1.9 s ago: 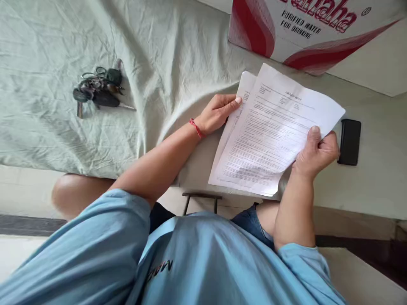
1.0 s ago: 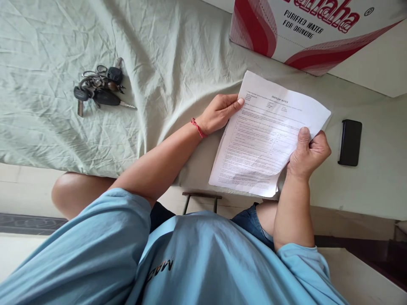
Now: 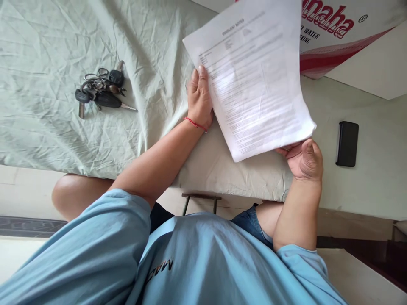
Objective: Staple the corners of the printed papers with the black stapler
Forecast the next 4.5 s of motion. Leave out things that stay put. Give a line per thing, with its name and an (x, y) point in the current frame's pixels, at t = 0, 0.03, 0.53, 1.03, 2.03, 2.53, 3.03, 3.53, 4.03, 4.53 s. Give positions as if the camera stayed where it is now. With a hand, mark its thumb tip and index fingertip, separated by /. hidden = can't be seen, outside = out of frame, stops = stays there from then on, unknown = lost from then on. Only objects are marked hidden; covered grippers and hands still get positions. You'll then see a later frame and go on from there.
stack of printed white papers: (253, 80) (251, 78) (320, 87) (282, 133) (250, 164) (251, 169) (255, 165) (258, 164) (264, 167) (271, 169)
left hand: (232, 80)/(242, 91) (231, 79)/(242, 89) (231, 97)/(230, 79) (235, 118)/(233, 113) (236, 133)/(228, 135) (234, 127)/(230, 133) (234, 110)/(239, 108) (241, 119)/(254, 112) (242, 122)/(257, 107) (234, 89)/(234, 115)
right hand: (301, 138)/(288, 127) (297, 138)/(286, 126) (324, 149)/(331, 122) (295, 141)/(302, 134) (276, 143)/(274, 150) (275, 136)/(276, 143) (282, 137)/(283, 142) (287, 138)/(288, 142) (289, 146)/(287, 145) (301, 154)/(304, 152)

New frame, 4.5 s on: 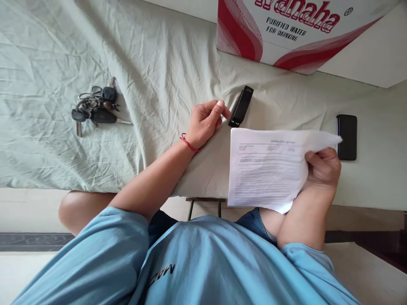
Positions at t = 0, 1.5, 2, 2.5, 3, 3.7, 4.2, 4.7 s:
stack of printed white papers: (270, 169) (263, 141) (265, 137) (265, 136) (259, 138) (259, 137) (257, 137) (248, 112)
left hand: (224, 94)/(228, 119) (236, 109)/(223, 126) (239, 114)/(225, 127) (236, 112)/(221, 126) (231, 110)/(221, 126) (227, 108)/(224, 120) (232, 111)/(222, 125) (210, 93)/(217, 105)

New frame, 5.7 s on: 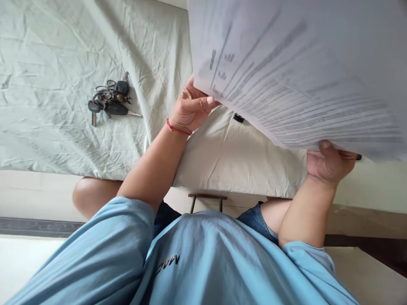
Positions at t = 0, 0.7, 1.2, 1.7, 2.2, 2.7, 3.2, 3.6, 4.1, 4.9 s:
stack of printed white papers: (299, 76) (283, 114) (252, 140) (272, 121) (265, 126) (267, 124) (269, 126) (264, 126) (275, 122) (262, 123)
left hand: (214, 99)/(217, 82) (227, 117)/(225, 103) (225, 134)/(214, 131) (227, 103)/(225, 106) (242, 117)/(217, 117) (234, 111)/(226, 102) (235, 106)/(231, 109) (240, 110)/(227, 113) (234, 101)/(223, 104) (231, 96)/(222, 108)
right hand: (316, 143)/(337, 120) (286, 145)/(300, 125) (313, 141)/(308, 128) (288, 134)/(291, 132) (288, 130)/(294, 131) (298, 127)/(303, 130) (300, 129)/(306, 133) (294, 127)/(299, 128) (315, 128)/(318, 132) (298, 124)/(299, 130)

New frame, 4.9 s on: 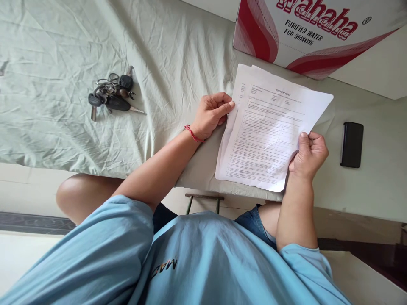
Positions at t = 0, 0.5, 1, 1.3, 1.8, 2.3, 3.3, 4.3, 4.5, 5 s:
stack of printed white papers: (267, 127) (266, 128) (271, 110) (262, 108) (266, 73) (279, 143) (264, 139) (276, 120) (290, 113) (277, 129)
left hand: (240, 98)/(228, 110) (246, 114)/(222, 116) (237, 94)/(231, 104) (240, 99)/(238, 103) (226, 86)/(232, 89) (234, 123)/(232, 116) (232, 120)/(221, 115) (252, 108)/(244, 115) (254, 121)/(234, 124) (259, 125)/(230, 127)
right hand: (303, 131)/(302, 137) (304, 130)/(302, 135) (287, 134)/(291, 131) (286, 133)/(285, 138) (281, 140)/(292, 121) (299, 149)/(312, 140) (340, 153)/(326, 139) (295, 133)/(288, 132) (304, 133)/(294, 130) (296, 133)/(293, 132)

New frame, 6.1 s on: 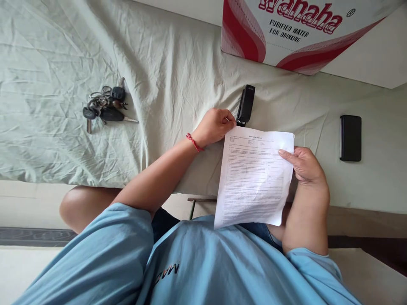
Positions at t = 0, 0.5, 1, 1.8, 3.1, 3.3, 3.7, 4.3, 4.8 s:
stack of printed white papers: (256, 176) (257, 171) (255, 175) (256, 170) (256, 152) (256, 152) (262, 153) stops
black stapler: (245, 105) (245, 105) (245, 105) (246, 104) (250, 92) stops
left hand: (233, 125)/(233, 127) (228, 125)/(230, 119) (225, 124)/(230, 125) (219, 126)/(242, 112) (240, 126)/(238, 130) (238, 125)/(238, 129) (234, 124)/(234, 128) (237, 127)/(238, 132) (237, 130)/(241, 132)
right hand: (273, 153)/(275, 154) (272, 144)/(276, 148) (271, 142)/(275, 149) (277, 138)/(277, 142) (287, 135)/(287, 133) (288, 133)/(291, 133) (300, 133)/(300, 139) (294, 134)/(294, 140) (293, 134)/(295, 139)

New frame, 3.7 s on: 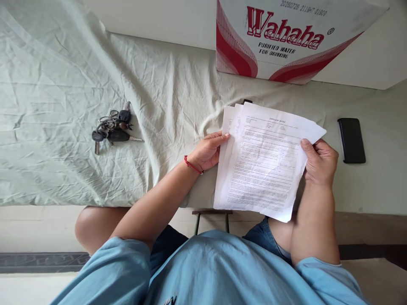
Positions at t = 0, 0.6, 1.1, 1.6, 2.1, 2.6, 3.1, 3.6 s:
left hand: (234, 135)/(234, 139) (236, 138)/(238, 142) (237, 141)/(241, 142) (238, 144)/(242, 143) (236, 134)/(243, 143) stops
right hand: (299, 139)/(300, 145) (293, 140)/(294, 145) (292, 140)/(295, 144) (295, 140)/(298, 143) (295, 139)/(298, 143) (301, 137)/(304, 139) (297, 137)/(300, 142) (291, 138)/(300, 132)

